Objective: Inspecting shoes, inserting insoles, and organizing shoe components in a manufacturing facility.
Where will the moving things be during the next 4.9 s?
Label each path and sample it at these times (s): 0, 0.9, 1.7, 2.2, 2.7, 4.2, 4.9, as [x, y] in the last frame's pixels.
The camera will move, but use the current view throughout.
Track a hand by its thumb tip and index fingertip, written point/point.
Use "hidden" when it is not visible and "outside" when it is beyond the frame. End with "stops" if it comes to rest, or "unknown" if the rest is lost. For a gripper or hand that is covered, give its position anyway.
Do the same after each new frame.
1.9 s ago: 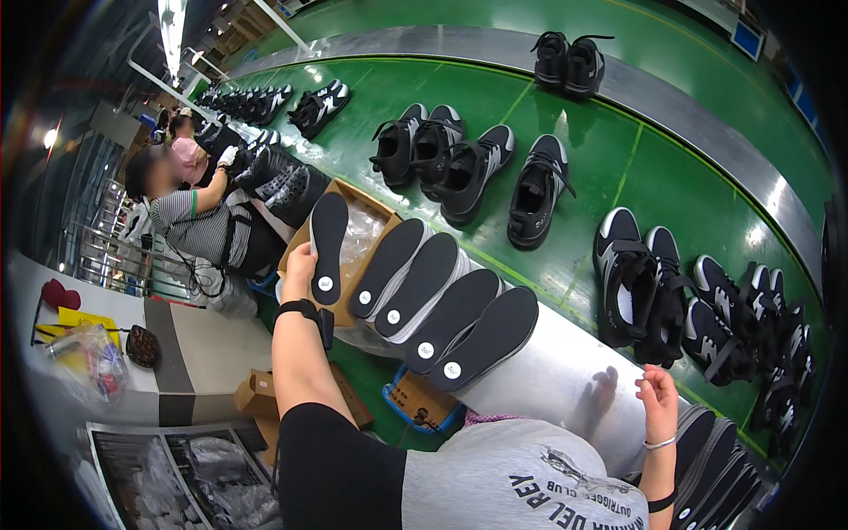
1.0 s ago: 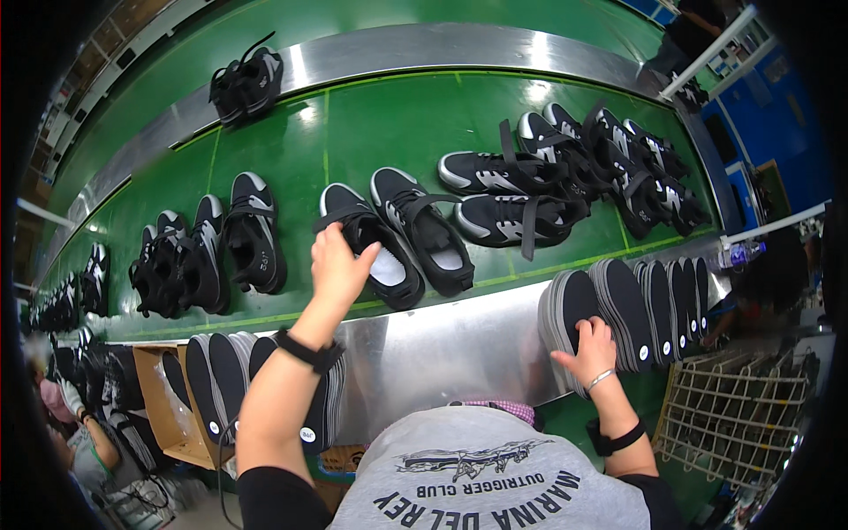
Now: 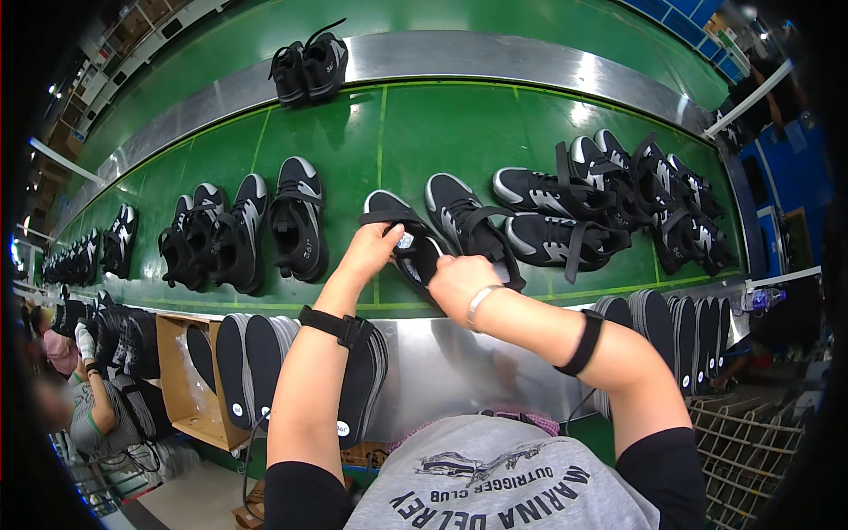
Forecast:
black and grey strap sneaker: [407, 244] [405, 244] [409, 249] [407, 217] [398, 214] stops
black and grey strap sneaker: [472, 231] [472, 231] [472, 231] [472, 231] [472, 231] [472, 249] [469, 247]
black and grey strap sneaker: [553, 193] [553, 193] [553, 193] [553, 193] [544, 193] [570, 202] [570, 202]
black insole: [424, 260] [425, 268] [433, 274] [399, 249] stops
black insole: hidden hidden hidden hidden [638, 350] [534, 293] [492, 259]
left hand: [402, 227]/[405, 228] [408, 231]/[407, 229] [408, 234]/[410, 232] [395, 214]/[377, 185] [180, 308]/[170, 302] [492, 227]/[485, 222] [485, 230]/[482, 226]
right hand: [453, 295]/[450, 287] [436, 290]/[434, 283] [422, 245]/[420, 253] [450, 252]/[450, 260] [599, 224]/[589, 203] [541, 293]/[539, 293] [513, 281]/[512, 275]

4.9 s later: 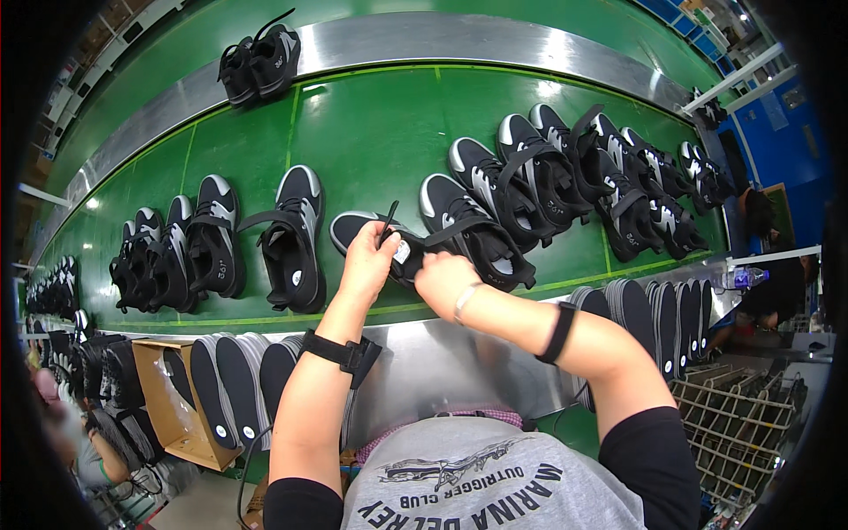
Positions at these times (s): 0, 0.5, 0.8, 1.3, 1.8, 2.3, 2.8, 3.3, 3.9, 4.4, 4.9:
black and grey strap sneaker: [395, 249] [390, 255] [400, 257] [392, 257] [342, 214] [306, 216] stops
black and grey strap sneaker: [474, 232] [474, 232] [474, 232] [474, 232] [474, 232] [450, 236] [432, 233] [433, 235] [424, 238] [392, 239] [392, 239]
black and grey strap sneaker: [494, 192] [494, 192] [494, 192] [494, 192] [494, 192] [484, 194] [479, 202] [476, 208] [470, 210] stops
black insole: [415, 262] [411, 272] [420, 273] hidden hidden hidden hidden [316, 252] stops
left hand: [398, 236]/[395, 231] [396, 241]/[392, 235] [396, 238]/[393, 234] [395, 240]/[396, 236] [388, 235]/[379, 210] [214, 302]/[211, 295] [382, 282]/[379, 268] [436, 219]/[425, 221] [422, 201]/[422, 217] [436, 205]/[435, 170] [446, 194]/[439, 195]
right hand: [433, 287]/[435, 280] [420, 285]/[423, 281] [451, 311]/[450, 299] [402, 263]/[405, 274] [433, 274]/[436, 275] [481, 257]/[481, 243] [473, 259]/[480, 250] [483, 230]/[486, 213] [478, 200]/[481, 200] [443, 189]/[446, 201] [452, 198]/[460, 194]

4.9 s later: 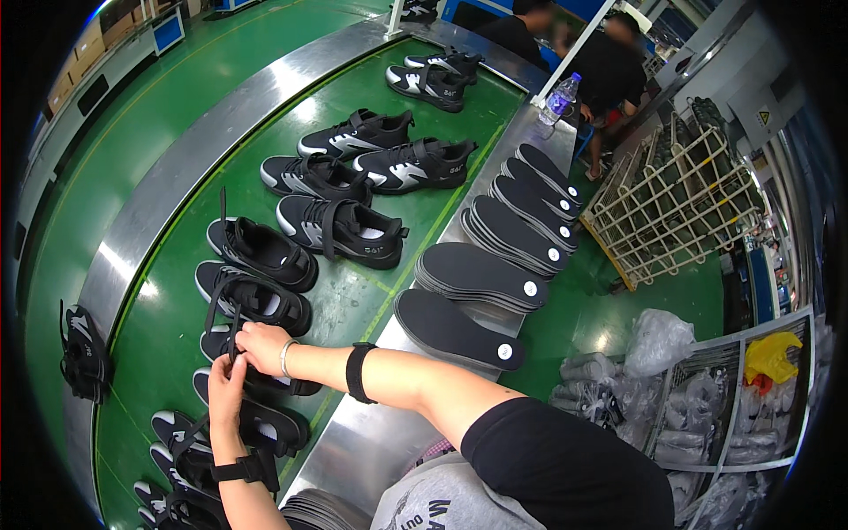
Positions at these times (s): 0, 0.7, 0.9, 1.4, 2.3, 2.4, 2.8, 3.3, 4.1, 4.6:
black and grey strap sneaker: [258, 362] [248, 380] [244, 384] [258, 382] outside outside hidden hidden hidden hidden
left hand: [236, 359]/[238, 360] [243, 364]/[239, 363] [243, 360]/[241, 360] [243, 351]/[246, 355] outside outside outside outside unknown
right hand: [243, 357]/[245, 347] [251, 360]/[247, 349] [263, 370]/[242, 362] [242, 342]/[240, 340] outside outside outside outside outside unknown

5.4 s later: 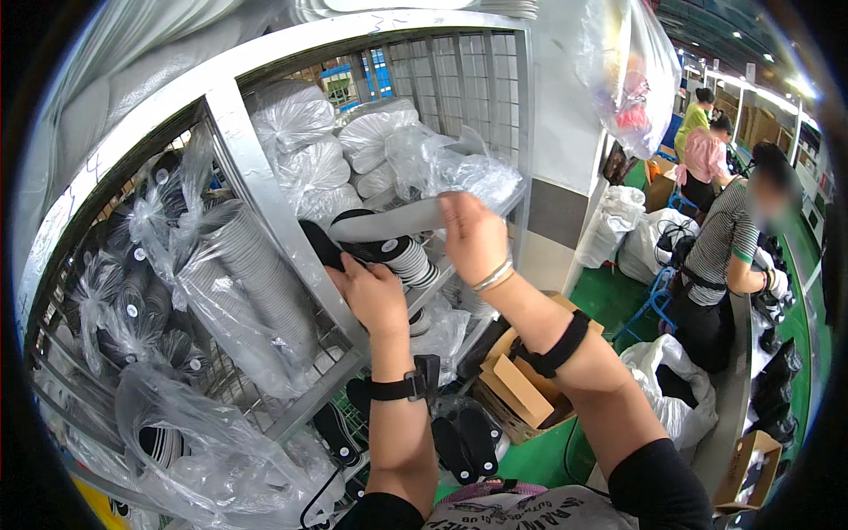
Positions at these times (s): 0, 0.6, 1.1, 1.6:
black insole with grey underside: [391, 221] [565, 322] [618, 405] [601, 428]
left hand: [366, 267]/[340, 256] [375, 260]/[359, 255] [356, 226]/[349, 225] [346, 249]/[331, 241]
right hand: [446, 203]/[448, 203] [627, 314]/[615, 319] [659, 403]/[647, 407] [640, 427]/[629, 431]

